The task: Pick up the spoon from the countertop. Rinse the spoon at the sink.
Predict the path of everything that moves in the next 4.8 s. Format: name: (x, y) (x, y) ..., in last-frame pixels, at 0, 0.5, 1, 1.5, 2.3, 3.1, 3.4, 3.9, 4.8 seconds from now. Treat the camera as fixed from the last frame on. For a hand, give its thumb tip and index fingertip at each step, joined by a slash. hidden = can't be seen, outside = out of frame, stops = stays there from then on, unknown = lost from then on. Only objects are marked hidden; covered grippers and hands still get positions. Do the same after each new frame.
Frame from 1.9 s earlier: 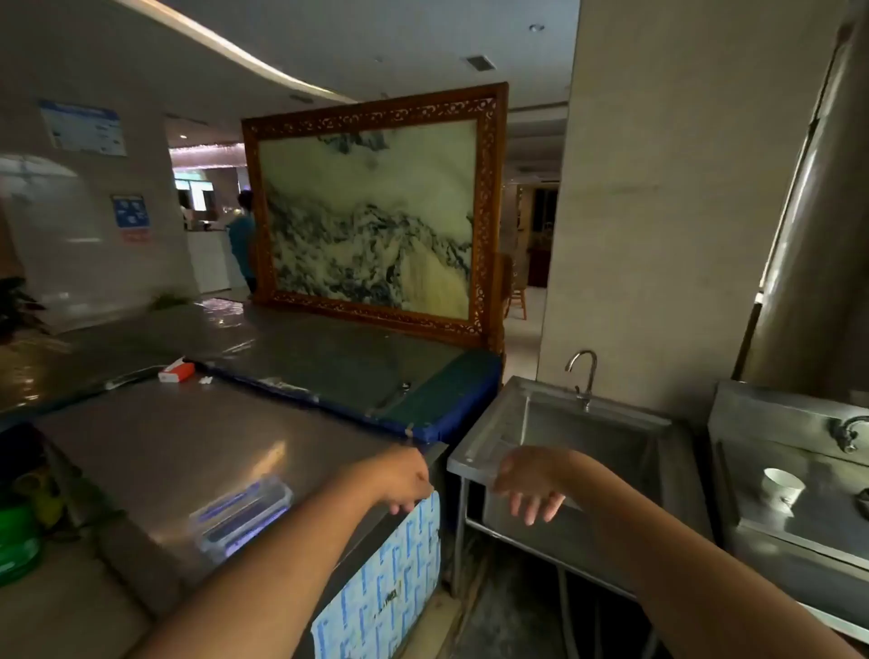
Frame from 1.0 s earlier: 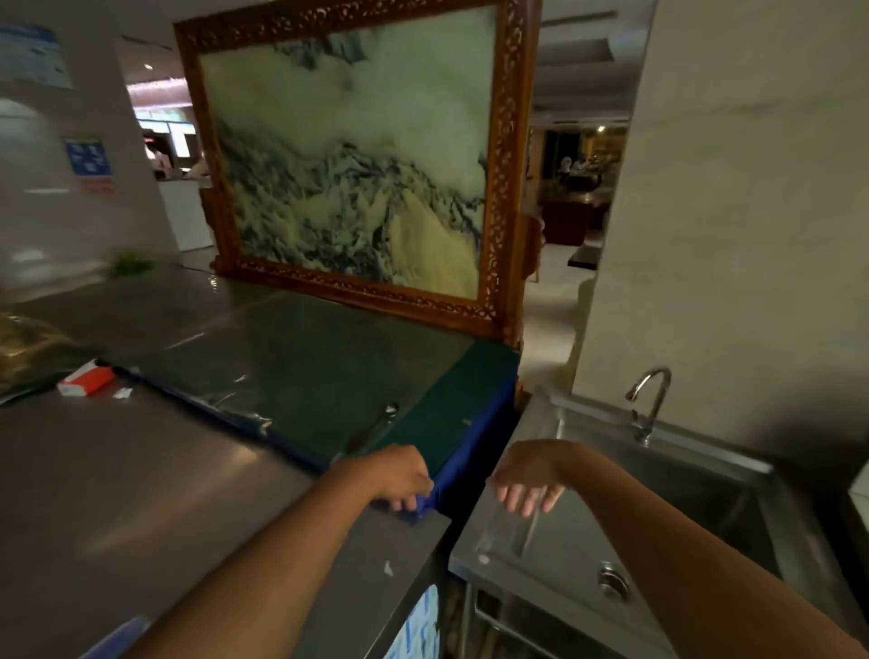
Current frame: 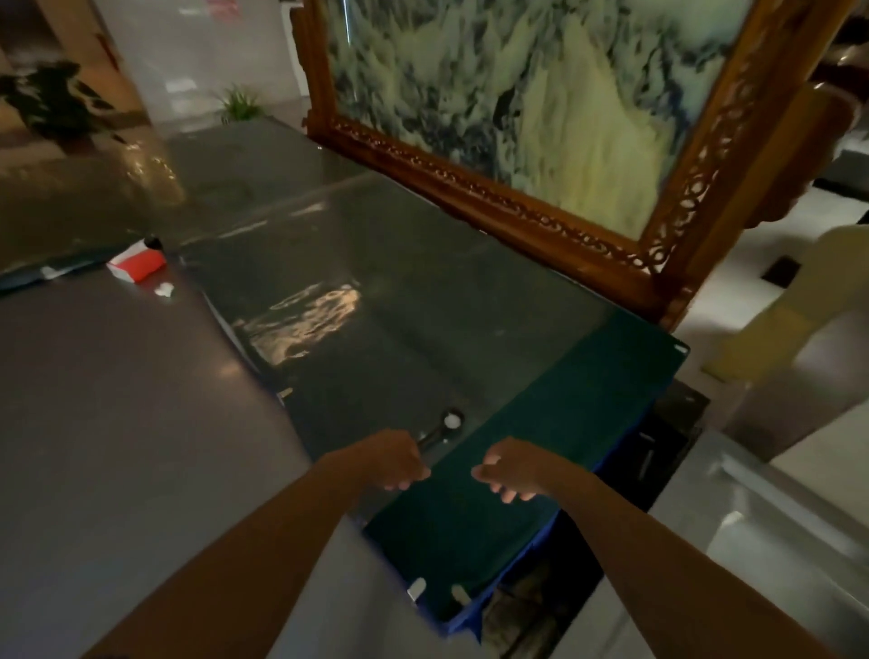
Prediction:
black long-handled measuring spoon: (428, 440) (421, 449) (429, 449) (429, 450) (629, 525) outside outside outside outside
left hand: (426, 472)/(408, 487) (411, 442)/(408, 434) (420, 441)/(418, 438) (419, 443)/(419, 442) (625, 548)/(635, 551) unknown
right hand: (473, 469)/(489, 484) (452, 437)/(467, 412) (446, 435)/(455, 403) (448, 434)/(456, 407) (704, 574)/(733, 540) unknown

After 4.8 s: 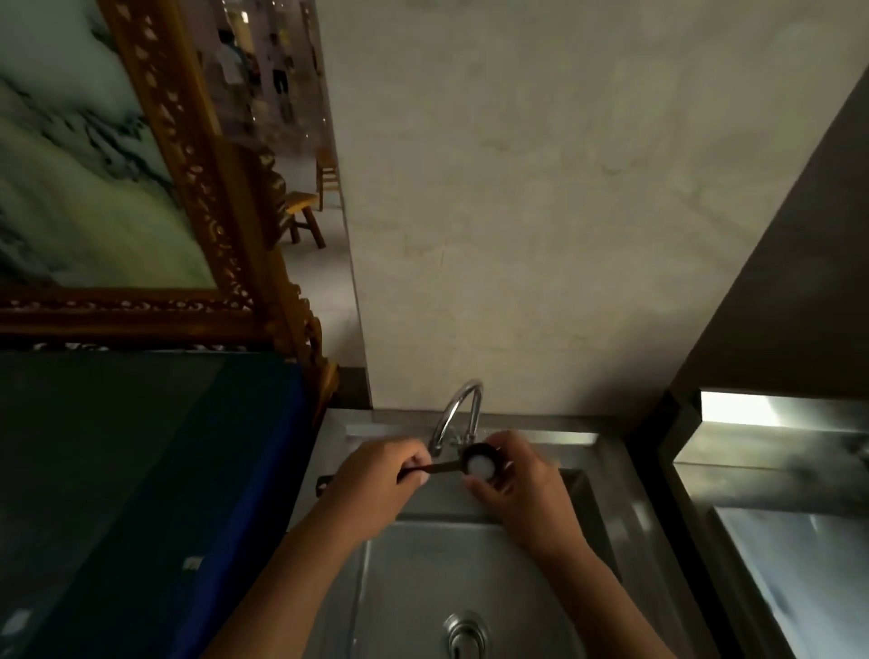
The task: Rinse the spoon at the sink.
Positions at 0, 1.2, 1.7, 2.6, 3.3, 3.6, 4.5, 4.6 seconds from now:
black long-handled measuring spoon: (418, 470) (399, 514) (399, 505) (397, 499) (398, 499) (396, 488) (376, 483) (374, 482)
chrome faucet handle: (455, 439) (455, 439) (455, 439) (450, 429) (447, 425) (445, 418) stops
left hand: (426, 472)/(430, 471) (418, 511)/(420, 505) (416, 499)/(419, 494) (414, 492)/(418, 489) (416, 494)/(421, 488) (417, 484)/(416, 481) (432, 448)/(424, 443) (431, 447)/(424, 443)
right hand: (464, 483)/(480, 454) (460, 473)/(466, 465) (449, 431)/(464, 423) (453, 427)/(459, 427) (459, 431)/(465, 425) (456, 454)/(449, 457) (425, 458)/(416, 467) (427, 451)/(420, 470)

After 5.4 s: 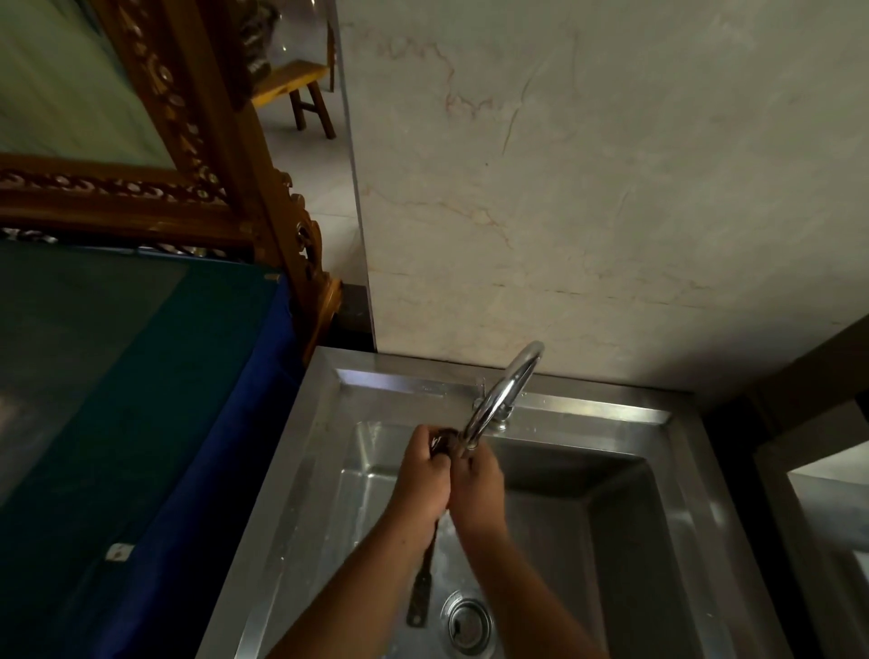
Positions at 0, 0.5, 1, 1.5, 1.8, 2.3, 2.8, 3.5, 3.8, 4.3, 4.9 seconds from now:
black long-handled measuring spoon: (433, 523) (465, 477) (452, 526) (501, 473) (487, 461) (477, 482) (482, 477) (461, 472) (459, 460) (474, 441) (484, 443)
left hand: (440, 456)/(456, 435) (458, 458)/(470, 443) (457, 470)/(458, 447) (460, 462)/(468, 457) (454, 450)/(468, 433) (452, 463)/(468, 443) (444, 447)/(471, 439) (445, 448)/(459, 449) (457, 440)/(474, 437) (455, 455)/(468, 455) (413, 454)/(423, 451)
right hand: (455, 446)/(442, 453) (460, 456)/(462, 460) (453, 461)/(440, 472) (492, 472)/(502, 493) (483, 465)/(491, 493) (473, 485)/(488, 531) (479, 483)/(497, 524) (468, 478)/(460, 486) (460, 464)/(449, 467) (487, 436)/(468, 449) (549, 435)/(530, 438)

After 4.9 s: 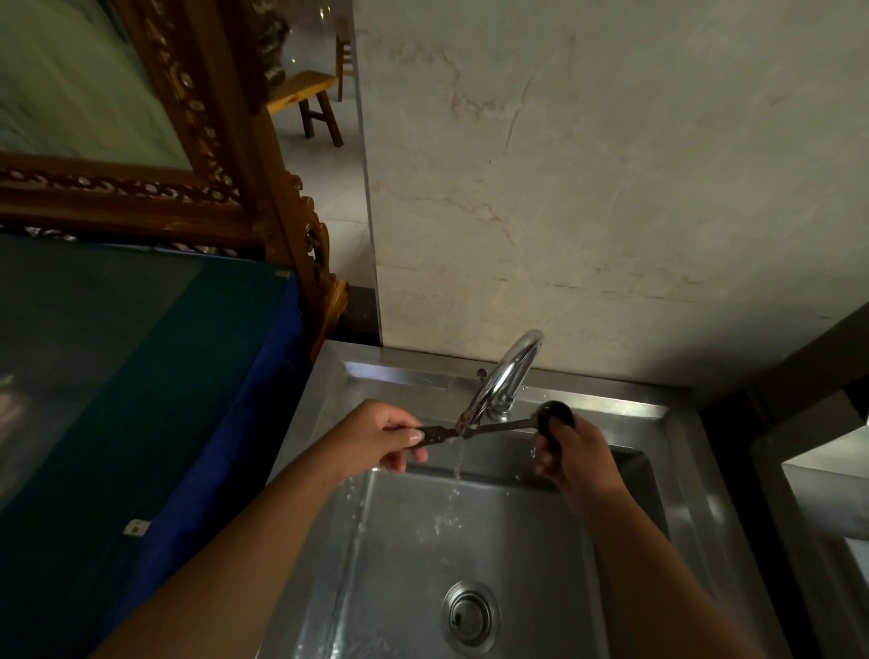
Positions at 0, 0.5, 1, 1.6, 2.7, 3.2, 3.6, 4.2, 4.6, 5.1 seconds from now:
black long-handled measuring spoon: (486, 428) (465, 455) (426, 512) (438, 462) (451, 600) outside (619, 636) (718, 618) outside hidden
chrome faucet handle: (482, 379) (482, 379) (482, 379) (477, 382) (487, 413) stops
left hand: (418, 437)/(428, 435) (452, 468)/(450, 476) (454, 457)/(461, 487) (443, 455)/(448, 478) (436, 516)/(437, 487) (425, 574)/(440, 567) (417, 576)/(424, 541) (415, 571)/(427, 469) unknown
right hand: (548, 422)/(531, 425) (520, 427)/(506, 427) (461, 438)/(456, 459) (476, 392)/(480, 372) (463, 587)/(439, 615) outside (693, 650)/outside (814, 628)/(741, 600) outside unknown

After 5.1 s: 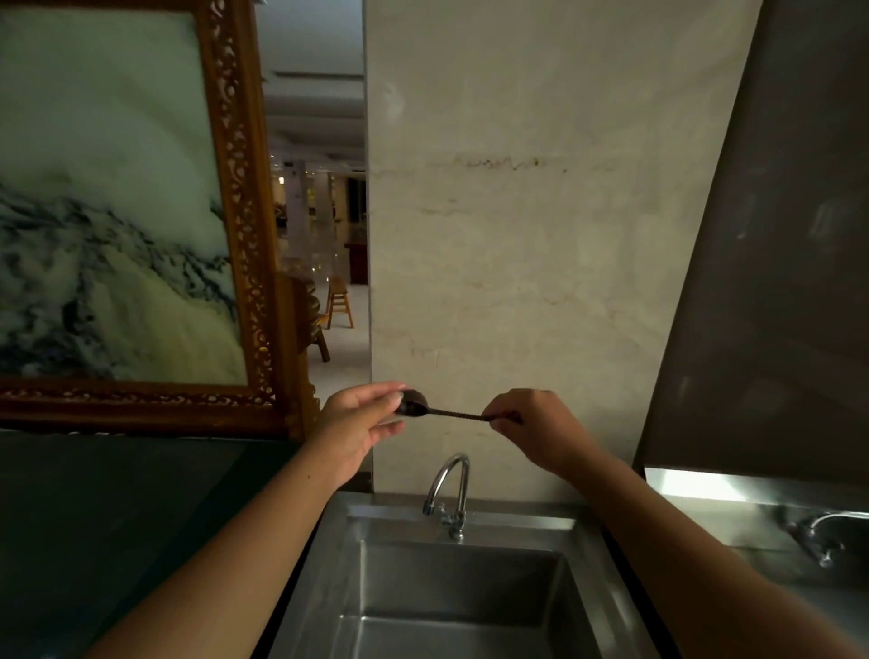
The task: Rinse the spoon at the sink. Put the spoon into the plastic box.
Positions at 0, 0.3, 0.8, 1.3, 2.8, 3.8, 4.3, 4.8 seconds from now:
black long-handled measuring spoon: (475, 417) (478, 426) (474, 422) (462, 451) (204, 577) hidden hidden hidden
left hand: (398, 402)/(406, 387) (401, 411)/(409, 396) (409, 410)/(414, 400) (427, 443)/(429, 441) (137, 609)/(179, 598) unknown
right hand: (495, 420)/(483, 419) (496, 425)/(486, 425) (492, 427)/(482, 429) (475, 464)/(469, 455) (258, 571)/(253, 565) unknown

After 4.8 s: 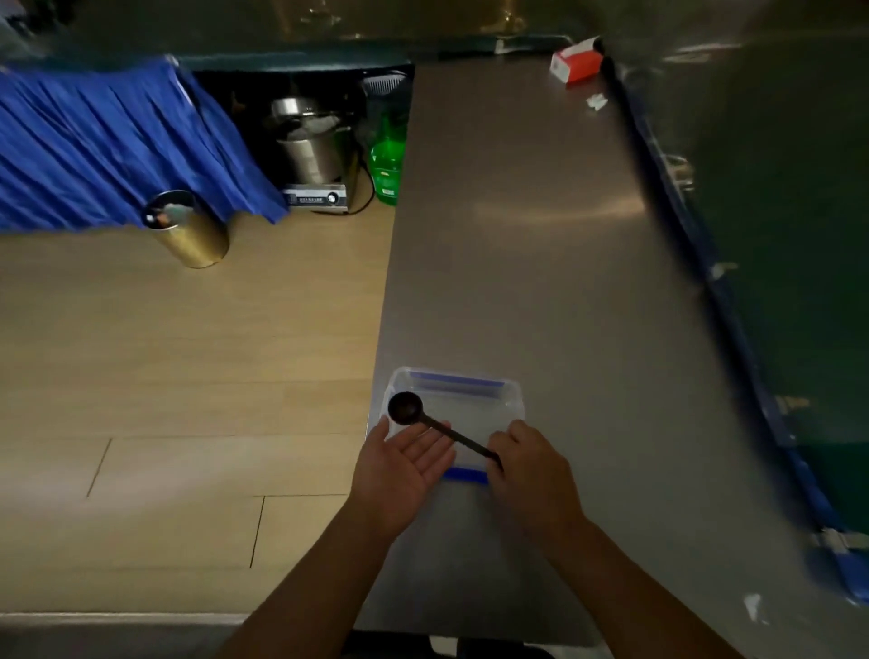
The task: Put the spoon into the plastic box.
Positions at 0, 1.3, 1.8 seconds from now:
black long-handled measuring spoon: (459, 438) (449, 418) (451, 419)
left hand: (394, 419)/(435, 430) (401, 395)/(433, 404) (407, 391)/(435, 404)
right hand: (489, 458)/(494, 459) (466, 433)/(468, 419) (465, 433)/(469, 417)

